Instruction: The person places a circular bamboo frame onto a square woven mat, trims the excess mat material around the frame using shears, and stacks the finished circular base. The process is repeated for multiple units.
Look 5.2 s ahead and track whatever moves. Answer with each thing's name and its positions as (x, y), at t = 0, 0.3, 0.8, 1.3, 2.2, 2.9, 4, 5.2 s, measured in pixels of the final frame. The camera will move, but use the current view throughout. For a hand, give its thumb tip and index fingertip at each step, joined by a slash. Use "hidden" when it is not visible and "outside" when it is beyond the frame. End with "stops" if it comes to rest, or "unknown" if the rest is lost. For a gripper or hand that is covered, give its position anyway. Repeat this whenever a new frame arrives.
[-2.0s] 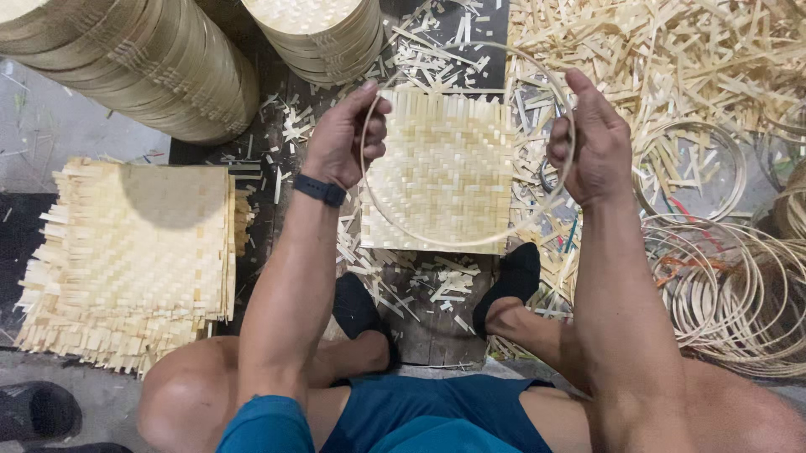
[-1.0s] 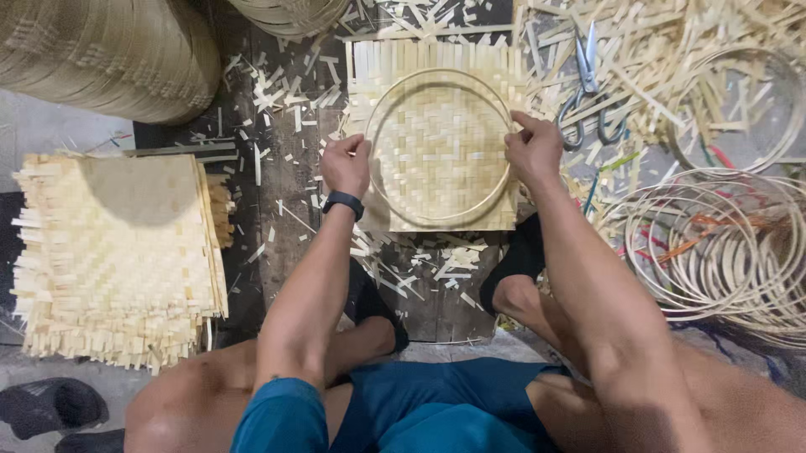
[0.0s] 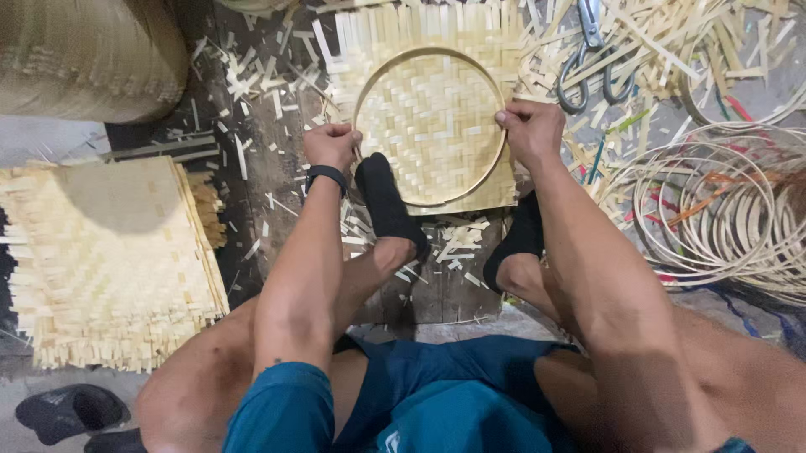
thin bamboo hoop: (429, 126) (429, 122) (432, 129) (437, 124) (434, 123) (420, 131) (407, 148) (444, 126)
woven bamboo mat: (426, 113) (426, 113) (426, 113) (439, 118) (434, 126) (420, 140) (407, 148) (444, 126)
left hand: (358, 133)/(350, 130) (359, 134)/(352, 129) (361, 106)/(356, 99) (414, 64)/(412, 64) (414, 60)/(404, 81) (399, 70)/(384, 60) (333, 151)/(329, 157) (341, 132)/(362, 134)
right hand: (501, 115)/(506, 106) (502, 112)/(508, 104) (444, 173)/(455, 116) (421, 209)/(405, 160) (442, 45)/(443, 55) (406, 47)/(402, 52) (458, 77)/(469, 59) (523, 107)/(504, 112)

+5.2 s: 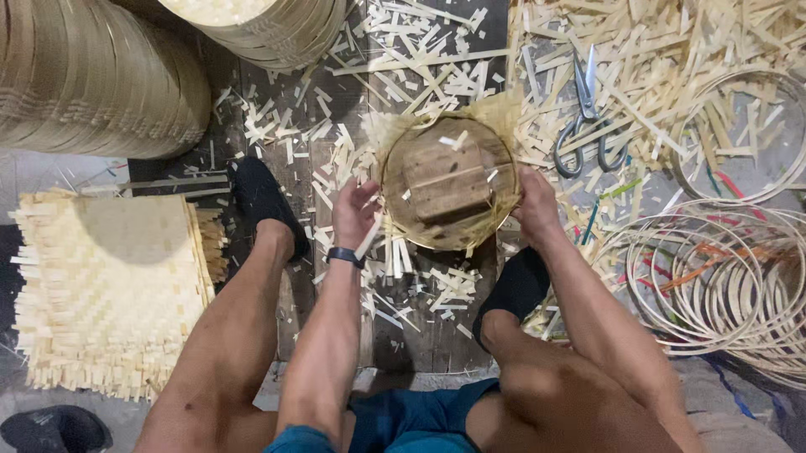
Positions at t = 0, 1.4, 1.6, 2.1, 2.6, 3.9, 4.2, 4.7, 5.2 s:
thin bamboo hoop: (448, 180) (445, 190) (455, 190) (453, 196) (452, 197) (440, 209) (435, 210) stops
woven bamboo mat: (448, 180) (448, 187) (458, 187) (456, 194) (454, 196) (438, 209) (432, 210) stops
round wooden mold: (448, 180) (447, 187) (458, 188) (456, 194) (455, 198) (446, 210) (440, 213) (435, 203) (435, 204)
large metal shears: (588, 118) (574, 121) (574, 152) (533, 176) (518, 166) (496, 164) (505, 167) (524, 183) (512, 181)
left hand: (347, 180)/(368, 181) (475, 223)/(413, 168) (476, 233)/(433, 160) (471, 234)/(436, 157) (454, 239)/(446, 161) (445, 245)/(446, 173) (429, 241)/(456, 182) (466, 216)/(401, 175) (467, 229)/(411, 175)
right hand: (527, 166)/(509, 167) (562, 165)/(589, 148) (558, 177)/(565, 168) (536, 195)/(556, 173) (523, 180)/(544, 163) (524, 185)/(532, 170) (522, 185)/(541, 173) (523, 204)/(547, 184) (521, 198)/(542, 189)

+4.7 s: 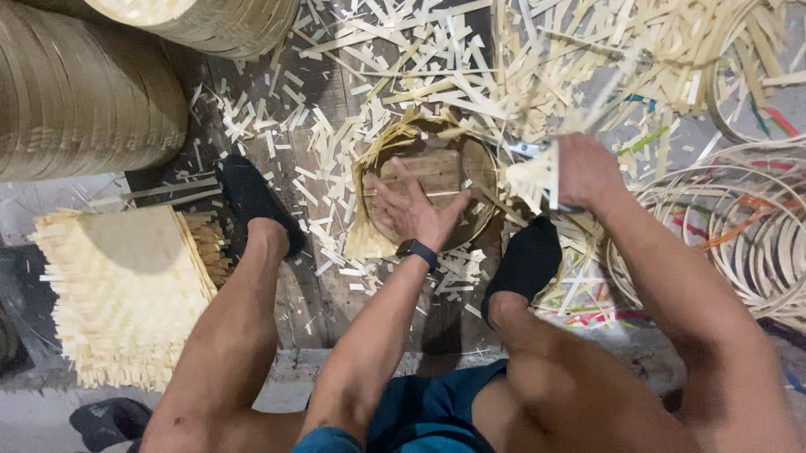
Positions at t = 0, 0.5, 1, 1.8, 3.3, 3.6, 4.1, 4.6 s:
large metal shears: (531, 152) (518, 149) (515, 141) (518, 148) (483, 138) (498, 139) (584, 71) (571, 134)
left hand: (469, 194)/(391, 158) (471, 210)/(401, 157) (461, 226)/(419, 151) (446, 219)/(403, 153) (472, 219)/(418, 153) (459, 233)/(438, 154) (455, 239)/(447, 160) (436, 248)/(352, 227)
right hand: (535, 174)/(564, 148) (533, 167)/(558, 154) (543, 151)/(558, 139) (530, 152)/(547, 146) (521, 141)/(534, 131) (537, 147)/(543, 134) (581, 97)/(605, 83) (566, 165)/(588, 149)

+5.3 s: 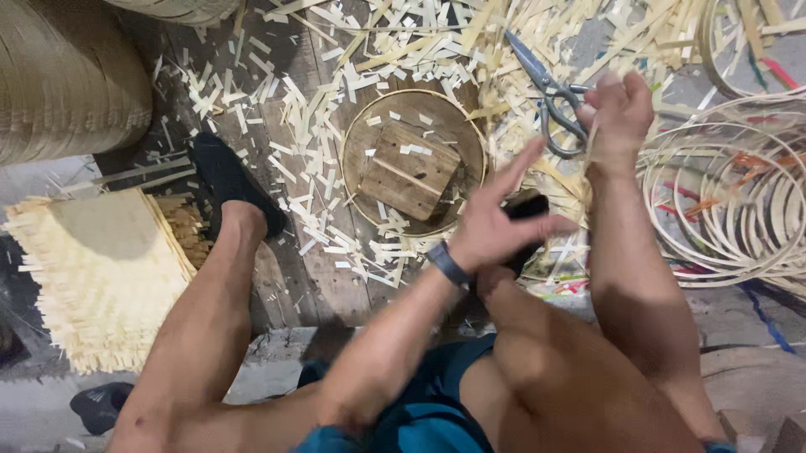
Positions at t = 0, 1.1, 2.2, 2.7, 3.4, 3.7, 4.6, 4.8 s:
thin bamboo hoop: (413, 162) (425, 166) (437, 148) (430, 143) (454, 119) (474, 111) (394, 138) (422, 139)
woven bamboo mat: hidden hidden hidden hidden (445, 108) (467, 102) (395, 137) (425, 139)
round wooden mold: (413, 165) (424, 169) (437, 149) (431, 142) (474, 120) (490, 130) (428, 145) (428, 145)
left hand: (549, 232)/(528, 158) (356, 111)/(349, 122) (394, 196)/(396, 194) (397, 197)/(401, 199) (417, 139)/(414, 106) (426, 131)/(424, 101) (303, 96)/(315, 99) (360, 99)/(338, 84)
right hand: (609, 77)/(624, 70) (531, 139)/(526, 141) (491, 181)/(493, 189) (485, 175)/(509, 148) (450, 184)/(529, 84) (468, 194)/(545, 96) (523, 175)/(520, 165) (543, 184)/(553, 164)

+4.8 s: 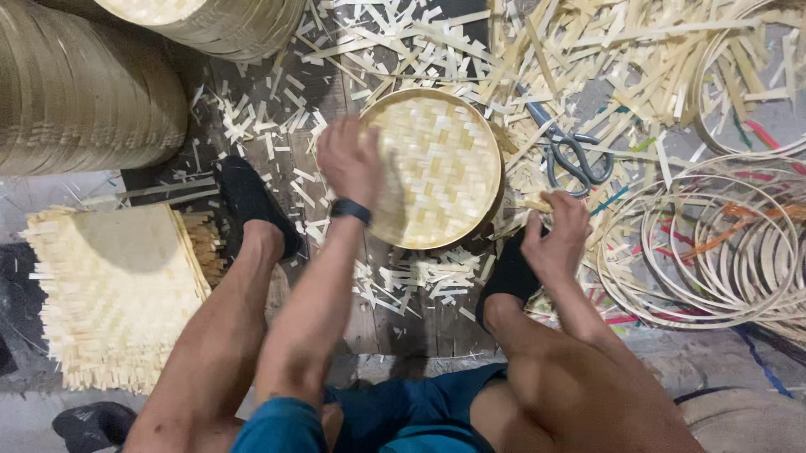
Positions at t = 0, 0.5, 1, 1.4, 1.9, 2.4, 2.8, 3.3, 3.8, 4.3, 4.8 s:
thin bamboo hoop: (426, 169) (449, 108) outside outside outside stops
woven bamboo mat: (428, 169) (449, 108) outside outside outside stops
woven bamboo mat: (116, 289) (116, 289) (116, 289) (116, 289) (116, 289) (116, 289) (120, 295) (110, 281) (127, 298) (90, 270) (413, 156)
left hand: (372, 130)/(353, 116) (402, 189)/(427, 176) (181, 1)/outside (195, 9)/outside (212, 144)/(173, 92) (218, 279)/(168, 284) (196, 317)/(192, 315) (80, 316)/(92, 323) (100, 381)/(84, 383) outside (378, 200)/(350, 188)
right hand: (534, 217)/(543, 199) (517, 229)/(519, 220) (520, 226)/(523, 220) (518, 226)/(523, 221) (520, 225)/(524, 220) (524, 215)/(528, 208) (494, 201)/(491, 211) (497, 207)/(494, 208) (486, 212)/(485, 211) (512, 199)/(506, 196) (500, 174)/(510, 174)

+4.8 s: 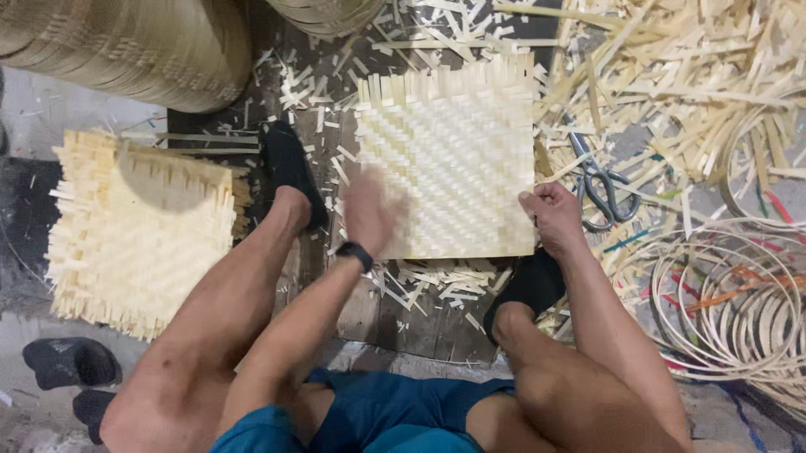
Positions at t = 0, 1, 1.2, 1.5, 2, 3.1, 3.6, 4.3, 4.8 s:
thin bamboo hoop: hidden outside outside (789, 165) (776, 156) (480, 219) (459, 166) (458, 177) (460, 177)
left hand: (404, 199)/(380, 182) (368, 173)/(356, 163) (331, 165)/(323, 156) (295, 151)/(281, 139) (460, 90)/(481, 71) (354, 127)/(351, 161) (345, 137)/(365, 146) (391, 171)/(386, 163) (394, 172)/(390, 166)
right hand: (523, 196)/(531, 198) (686, 179)/(694, 176) (694, 190)/(728, 172) (732, 185)/(724, 187) outside (637, 163)/(621, 216) (584, 161)/(575, 163) (532, 180)/(538, 175) (534, 183)/(542, 176)

